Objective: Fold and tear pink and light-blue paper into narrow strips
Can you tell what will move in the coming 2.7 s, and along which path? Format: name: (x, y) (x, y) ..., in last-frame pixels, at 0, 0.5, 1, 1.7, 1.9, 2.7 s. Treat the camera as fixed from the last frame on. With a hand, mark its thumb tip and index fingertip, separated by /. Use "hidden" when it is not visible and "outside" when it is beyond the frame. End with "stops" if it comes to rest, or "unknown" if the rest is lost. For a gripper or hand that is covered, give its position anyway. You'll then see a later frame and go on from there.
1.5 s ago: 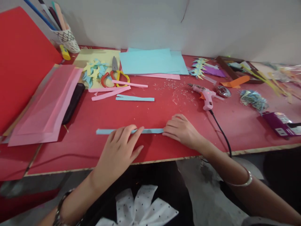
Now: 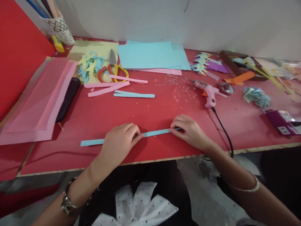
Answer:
left hand: (141, 134)/(134, 137) (141, 134)/(134, 137) (139, 134)/(133, 138) (127, 135)/(119, 142) (125, 136)/(116, 142) (123, 136)/(117, 142)
right hand: (170, 128)/(173, 132) (169, 127)/(173, 131) (175, 127)/(178, 130) (185, 124)/(188, 131) (185, 123)/(184, 127) (146, 161)/(142, 134)

